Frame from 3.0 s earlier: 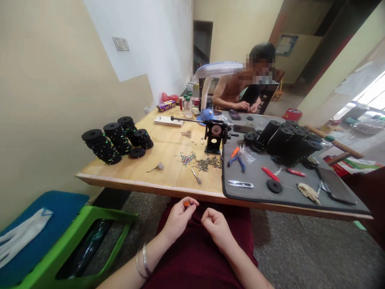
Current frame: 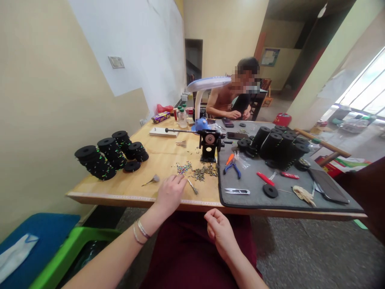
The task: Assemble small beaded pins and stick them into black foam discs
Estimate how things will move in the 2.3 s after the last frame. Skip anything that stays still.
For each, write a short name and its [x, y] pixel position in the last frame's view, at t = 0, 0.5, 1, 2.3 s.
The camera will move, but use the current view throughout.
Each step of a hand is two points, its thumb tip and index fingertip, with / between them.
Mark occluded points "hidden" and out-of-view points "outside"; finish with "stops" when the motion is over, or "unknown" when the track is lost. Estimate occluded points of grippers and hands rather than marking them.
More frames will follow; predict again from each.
bundle of wire pins with orange beads: [181, 198] [179, 191] [177, 185] [177, 185]
bundle of wire pins with dark beads: [193, 188] [198, 189] [204, 213] hidden
left hand: [183, 186]/[187, 184] [195, 187]/[196, 190] [206, 215]/[200, 214] [205, 232]/[199, 233]
right hand: [206, 213]/[209, 219] [210, 212]/[212, 218] [216, 212]/[217, 219] [203, 225]/[205, 232]

